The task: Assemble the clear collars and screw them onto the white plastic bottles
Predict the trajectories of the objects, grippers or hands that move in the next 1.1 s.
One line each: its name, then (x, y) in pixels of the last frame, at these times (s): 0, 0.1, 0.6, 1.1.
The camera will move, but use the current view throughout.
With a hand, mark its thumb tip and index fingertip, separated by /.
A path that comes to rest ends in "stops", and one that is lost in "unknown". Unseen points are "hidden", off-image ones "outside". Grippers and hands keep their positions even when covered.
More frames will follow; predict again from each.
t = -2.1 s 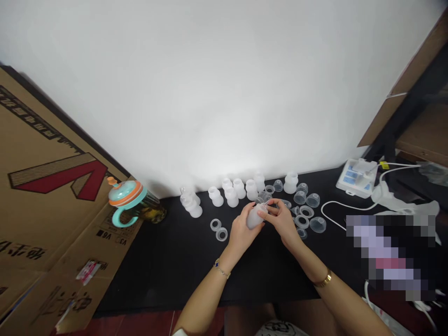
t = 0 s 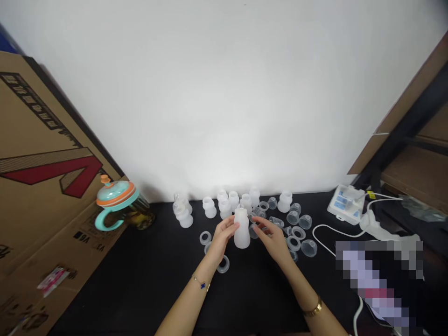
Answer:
clear dome cap: (254, 231) (254, 231) (255, 231) (268, 213)
right hand: (254, 226)/(251, 218) (259, 223)/(255, 217) (255, 233)/(249, 223) (271, 212)/(272, 209)

